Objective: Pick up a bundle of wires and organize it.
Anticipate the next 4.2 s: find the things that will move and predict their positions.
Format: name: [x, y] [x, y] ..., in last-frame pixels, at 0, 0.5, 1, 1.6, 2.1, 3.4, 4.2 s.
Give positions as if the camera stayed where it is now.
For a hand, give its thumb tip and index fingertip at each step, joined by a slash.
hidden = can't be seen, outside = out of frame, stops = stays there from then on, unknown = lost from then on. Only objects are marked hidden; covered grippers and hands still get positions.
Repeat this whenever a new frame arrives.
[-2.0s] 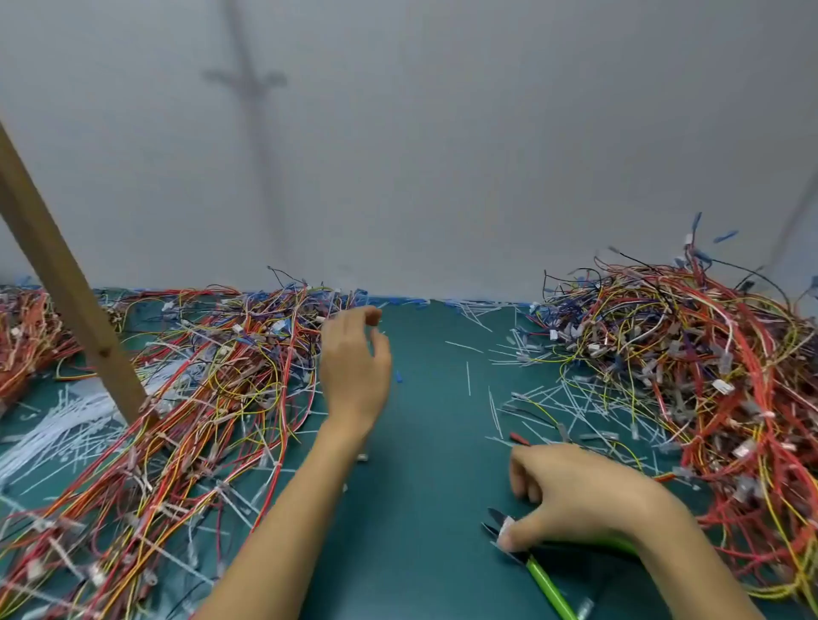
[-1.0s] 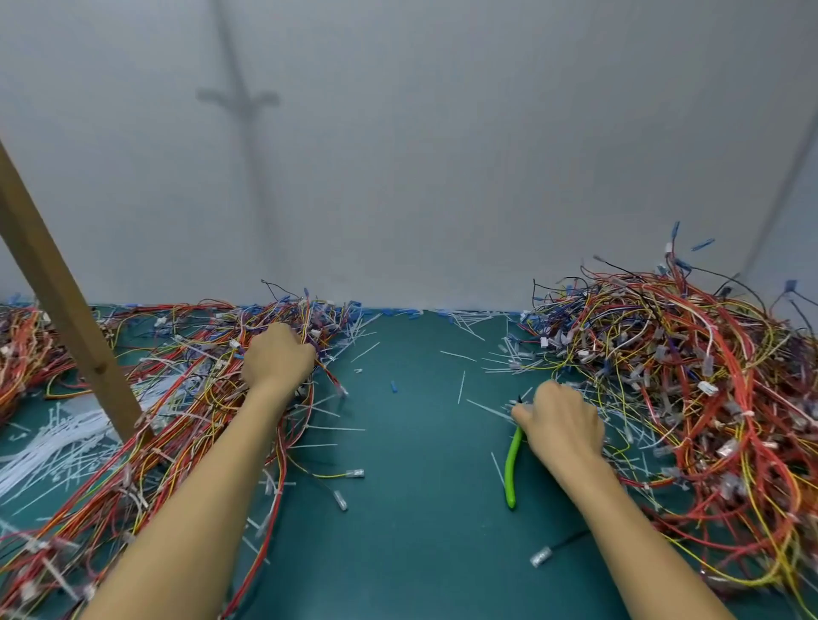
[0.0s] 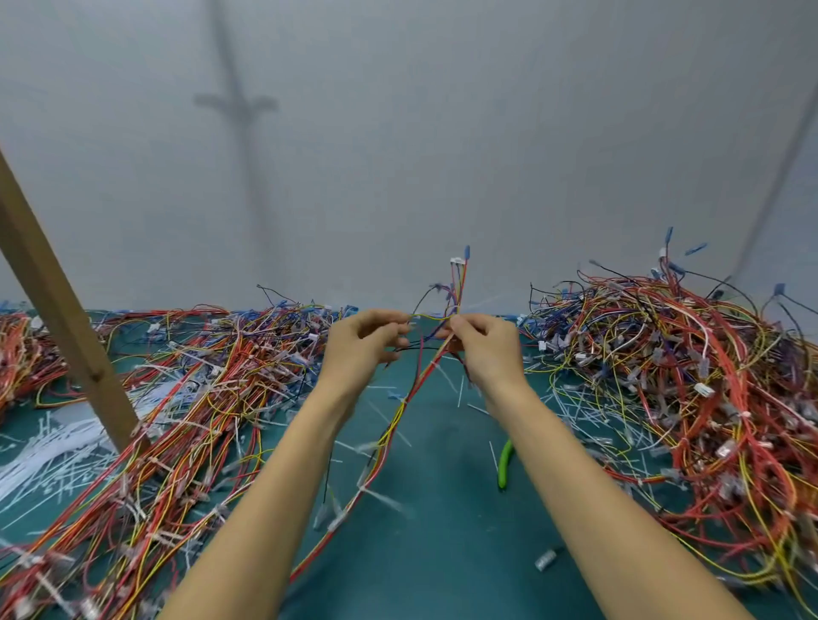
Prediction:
multicolored zip-tied wire bundle: [404, 403] [464, 398] [498, 387] [433, 304] [446, 346] [518, 324] [515, 318]
multicolored zip-tied wire bundle: hidden hidden hidden hidden hidden [325, 397] [303, 414]
left hand: [396, 330]/[408, 320] [379, 416]/[369, 401] [402, 370]/[390, 389] [427, 349]/[424, 365] [450, 347]/[465, 328] [302, 342]/[294, 345] [309, 357]/[312, 359]
right hand: [452, 320]/[439, 332] [548, 285]/[531, 292] [589, 261]/[563, 260] [571, 272]/[556, 278] [437, 352]/[444, 354] [518, 327]/[535, 324] [516, 311]/[542, 318]

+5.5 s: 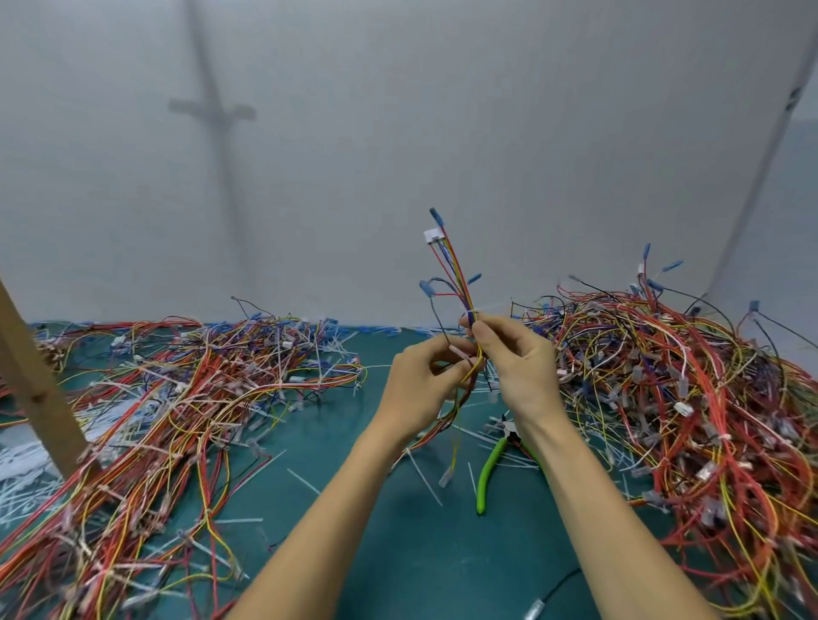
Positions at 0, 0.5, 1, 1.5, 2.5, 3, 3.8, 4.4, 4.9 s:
multicolored zip-tied wire bundle: [470, 371] [462, 380] [452, 346] [466, 356] [468, 367] [438, 358] [464, 346] [417, 371] [460, 351]
left hand: [474, 361]/[479, 354] [476, 363]/[477, 344] [443, 333]/[452, 286] [439, 329]/[451, 324] [481, 370]/[476, 333] [435, 314]/[430, 310] [431, 335]/[437, 346] [414, 315]/[418, 309] [453, 371]/[464, 353]
right hand: [473, 325]/[465, 315] [469, 343]/[467, 321] [458, 325]/[496, 305] [457, 341]/[464, 334] [454, 327]/[455, 322] [435, 358]/[430, 350] [491, 318]/[486, 311] [430, 407]/[413, 398] [481, 306]/[472, 308]

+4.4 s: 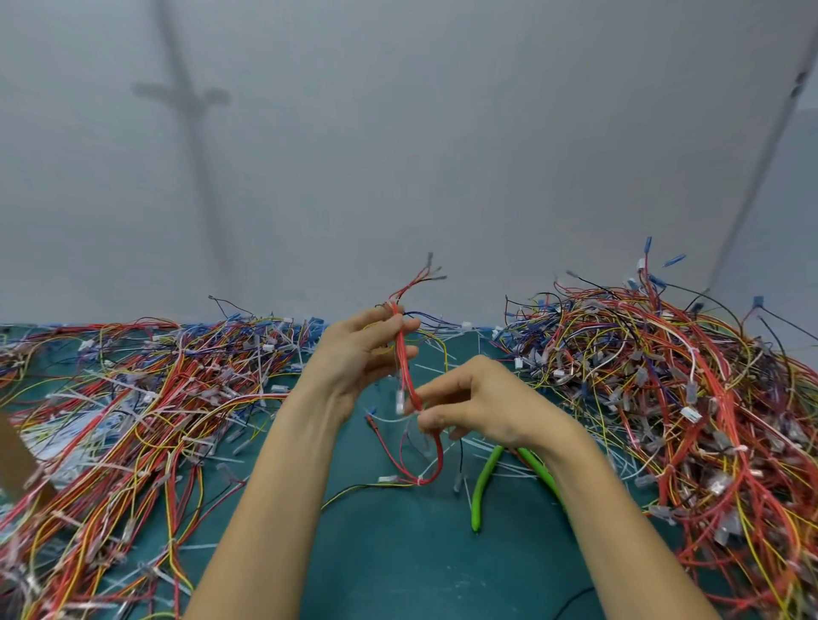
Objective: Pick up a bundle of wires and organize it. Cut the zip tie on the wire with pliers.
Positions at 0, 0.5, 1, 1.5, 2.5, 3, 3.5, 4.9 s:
green-handled cutting pliers: [506, 458] [506, 458] [506, 458] [506, 458] [505, 432] [535, 307] [527, 313] [458, 331]
multicolored zip-tied wire bundle: [406, 377] [452, 356] [486, 367] [456, 376] [403, 386] [410, 371] [417, 367] [443, 363]
left hand: [403, 317]/[406, 309] [445, 377]/[457, 357] [449, 339]/[452, 348] [407, 297]/[418, 305] [395, 282]/[411, 288] [385, 280]/[391, 275] [411, 291]/[409, 279] [424, 288]/[433, 270]
right hand: [420, 417]/[402, 407] [475, 307]/[465, 309] [463, 323]/[465, 317] [436, 344]/[434, 334] [510, 420]/[526, 425] [552, 291]/[542, 290] [495, 304]/[495, 309] [450, 306]/[453, 366]

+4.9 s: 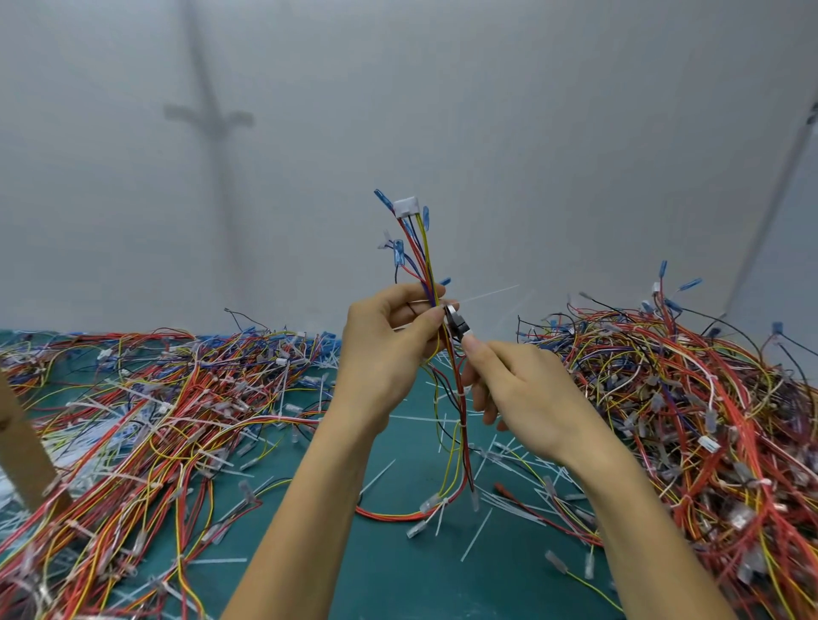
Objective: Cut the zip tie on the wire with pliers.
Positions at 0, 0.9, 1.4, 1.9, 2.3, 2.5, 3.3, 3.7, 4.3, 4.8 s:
green-handled cutting pliers: [473, 353] [475, 356] [475, 357] [538, 335] [518, 342] [512, 339] [503, 332] [555, 313] [558, 321] [534, 326]
multicolored zip-tied wire bundle: [458, 384] [460, 387] [461, 388] [434, 390] [426, 391] [422, 389] [467, 391] [493, 385] [489, 390] [473, 391]
left hand: [439, 309]/[449, 291] [440, 317]/[449, 300] [440, 317]/[449, 301] [411, 302]/[419, 302] [402, 308]/[405, 283] [402, 303]/[405, 287] [434, 313]/[458, 303] [388, 313]/[404, 293] [416, 349]/[426, 343] [507, 395]/[492, 399]
right hand: [466, 328]/[467, 387] [464, 332]/[480, 394] [461, 334]/[482, 394] [505, 322]/[499, 339] [473, 354]/[481, 354] [469, 345]/[475, 353] [452, 339]/[468, 342] [502, 315]/[511, 315] [506, 317]/[511, 316] [483, 321]/[489, 321]

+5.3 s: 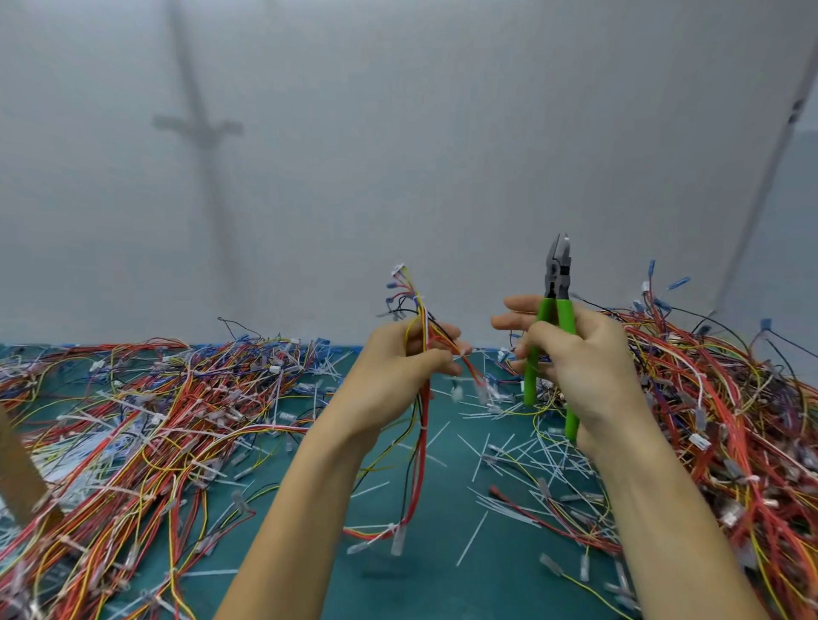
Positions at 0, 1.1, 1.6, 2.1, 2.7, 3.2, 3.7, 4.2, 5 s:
green-handled cutting pliers: [556, 318] [478, 359] [477, 358] [480, 357] [476, 359] stops
multicolored zip-tied wire bundle: [424, 390] [400, 383] [402, 386] [398, 385] [398, 387] [400, 387] [397, 389] [399, 390] [404, 390]
left hand: [447, 359]/[460, 340] [428, 323]/[428, 308] [432, 329]/[437, 313] [427, 325]/[428, 305] [430, 326]/[430, 307] [434, 329]/[437, 313] [428, 332]/[433, 316] [429, 332]/[435, 314] [441, 331]/[441, 315]
right hand: [524, 333]/[508, 307] [474, 340]/[471, 386] [468, 338]/[470, 392] [465, 337]/[470, 392] [464, 335]/[465, 393] [469, 336]/[469, 394] [460, 343]/[475, 403] [462, 341]/[473, 401] [458, 338]/[483, 402]

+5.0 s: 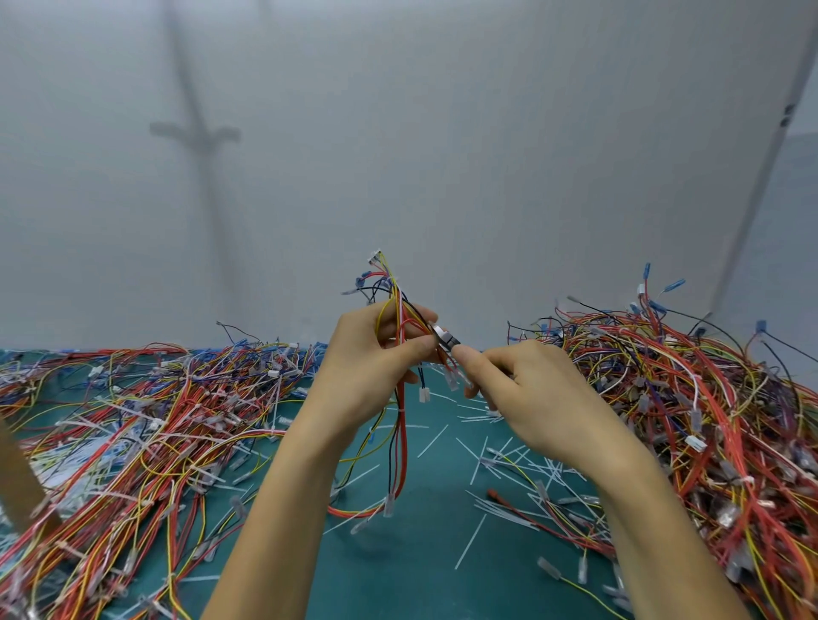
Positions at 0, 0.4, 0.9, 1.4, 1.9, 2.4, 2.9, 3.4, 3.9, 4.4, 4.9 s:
green-handled cutting pliers: [469, 362] [494, 320] [489, 345] [495, 334] [528, 323] [492, 335] [490, 336] [468, 370] [468, 369] [468, 368] [472, 374]
multicolored zip-tied wire bundle: [401, 394] [413, 385] [424, 377] [474, 378] [486, 367] [451, 372] [449, 372] [444, 370] stops
left hand: [437, 335]/[438, 319] [391, 290]/[433, 322] [395, 357]/[419, 349] [427, 322]/[441, 328] [450, 310]/[471, 354] [455, 331]/[452, 331] [440, 315]/[447, 329] [422, 310]/[433, 314] [422, 313]/[436, 311] [418, 305]/[432, 308] [422, 310]/[426, 317]
right hand: [454, 342]/[480, 405] [483, 306]/[486, 362] [445, 337]/[470, 370] [450, 348]/[464, 346] [482, 323]/[486, 317] [457, 339]/[463, 311] [457, 324]/[450, 318] [458, 322]/[456, 390] stops

